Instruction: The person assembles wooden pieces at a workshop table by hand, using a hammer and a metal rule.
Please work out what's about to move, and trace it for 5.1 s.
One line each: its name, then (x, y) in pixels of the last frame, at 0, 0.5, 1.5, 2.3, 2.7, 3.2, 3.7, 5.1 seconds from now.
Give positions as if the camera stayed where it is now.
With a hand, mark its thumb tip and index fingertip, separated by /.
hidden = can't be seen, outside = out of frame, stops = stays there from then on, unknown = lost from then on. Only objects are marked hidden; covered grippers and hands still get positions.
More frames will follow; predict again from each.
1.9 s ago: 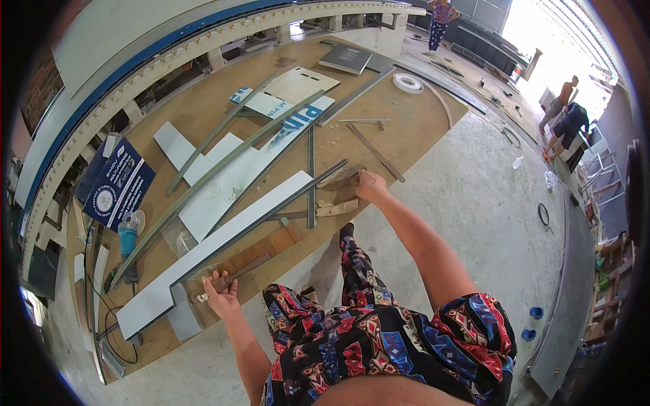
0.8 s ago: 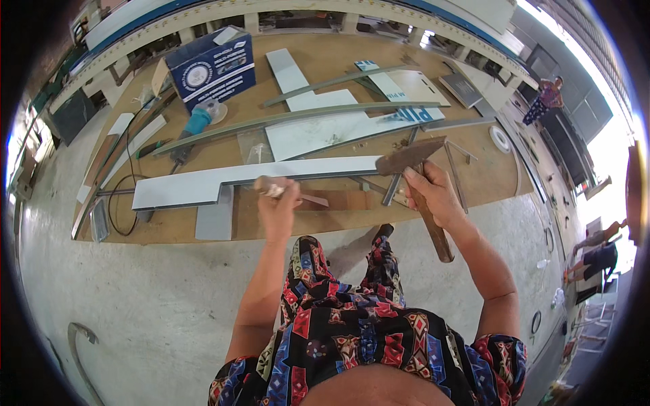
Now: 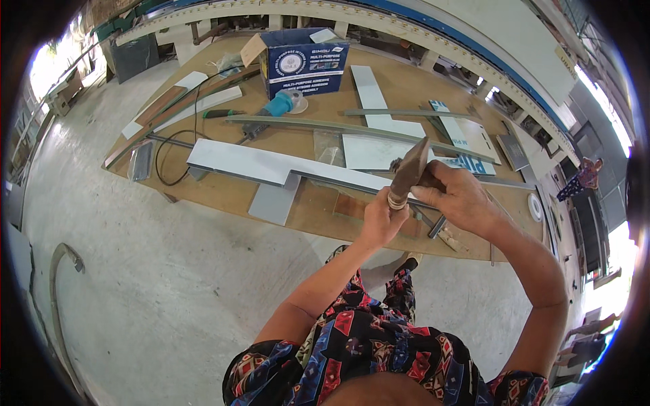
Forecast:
hammer with wooden handle: (416, 175) (413, 182) (493, 258) (474, 270) (477, 268) (485, 257) (423, 176) (479, 253)
chisel with taped wooden handle: (396, 202) (397, 202) (443, 230) (443, 235) (443, 232) (414, 201) (389, 201) (433, 229)
left hand: (406, 205)/(399, 194) (407, 206)/(401, 194) (444, 239)/(448, 222) (443, 241)/(448, 225) (443, 241)/(448, 223) (426, 210)/(423, 199) (402, 204)/(398, 195) (431, 237)/(437, 219)
right hand: (417, 193)/(428, 186) (413, 193)/(425, 182) (505, 239)/(496, 237) (484, 253)/(475, 256) (487, 252)/(477, 255) (494, 239)/(486, 243) (412, 195)/(422, 181) (480, 238)/(475, 242)

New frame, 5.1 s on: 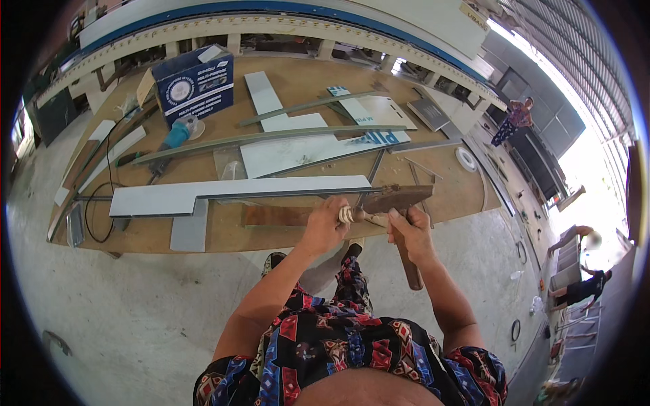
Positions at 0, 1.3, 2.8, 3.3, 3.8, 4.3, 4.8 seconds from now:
hammer with wooden handle: (398, 225) (365, 297) stops
chisel with taped wooden handle: (344, 214) (293, 210) stops
left hand: (346, 222)/(345, 204) (270, 196)/(272, 198) (264, 198)/(267, 201) stops
right hand: (392, 210)/(390, 215) (363, 296)/(359, 301) stops

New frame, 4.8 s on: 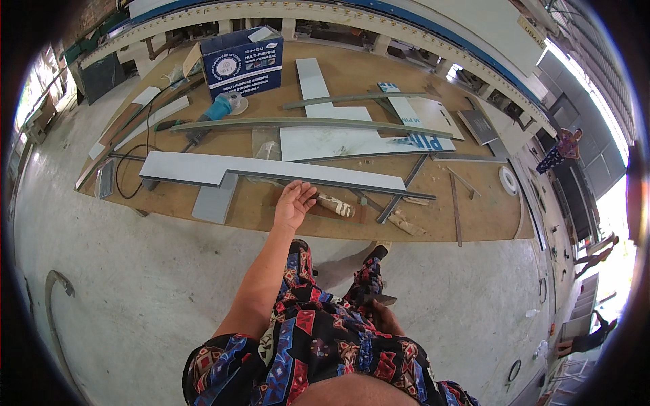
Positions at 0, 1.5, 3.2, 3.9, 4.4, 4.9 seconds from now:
hammer with wooden handle: (376, 307) (376, 307) (374, 309) (377, 308) (429, 270) (428, 238)
right hand: (375, 301)/(366, 304) (374, 301)/(366, 304) (369, 300)/(364, 305) (375, 298)/(371, 304) (434, 248)/(429, 257) (433, 218)/(431, 223)

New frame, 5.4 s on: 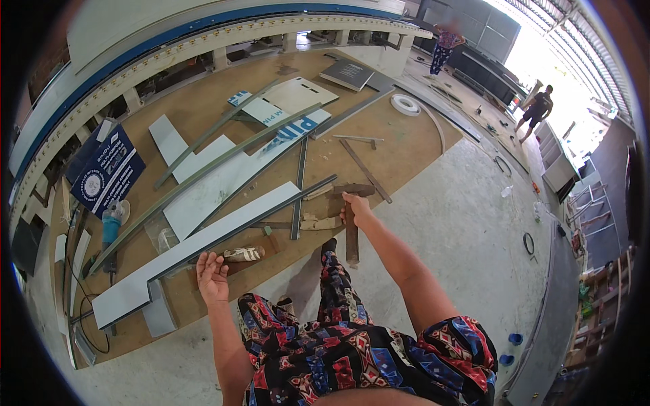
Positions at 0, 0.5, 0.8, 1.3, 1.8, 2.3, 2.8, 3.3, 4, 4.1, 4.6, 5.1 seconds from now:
left hand: (212, 264)/(205, 253) (210, 262)/(203, 251) (209, 261)/(203, 251) (207, 261)/(203, 251) (205, 258)/(203, 250) stops

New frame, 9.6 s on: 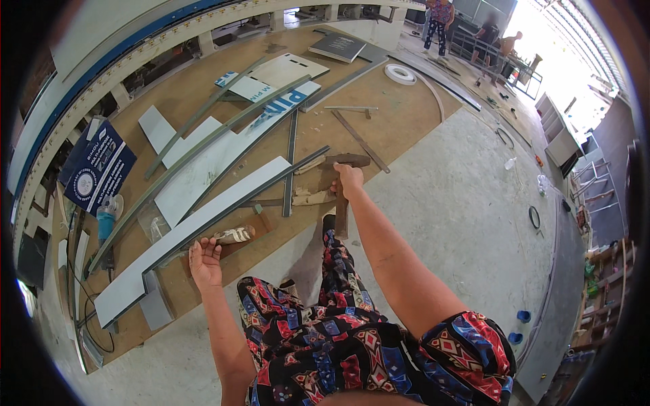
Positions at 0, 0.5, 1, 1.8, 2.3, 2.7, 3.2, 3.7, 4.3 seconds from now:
left hand: (195, 244)/(198, 243) (196, 243)/(197, 243) (198, 237)/(201, 234) (215, 235)/(220, 241) (237, 223)/(241, 235) (242, 221)/(250, 213) (247, 224)/(253, 219) (251, 231)/(245, 214) (266, 233)/(260, 222)

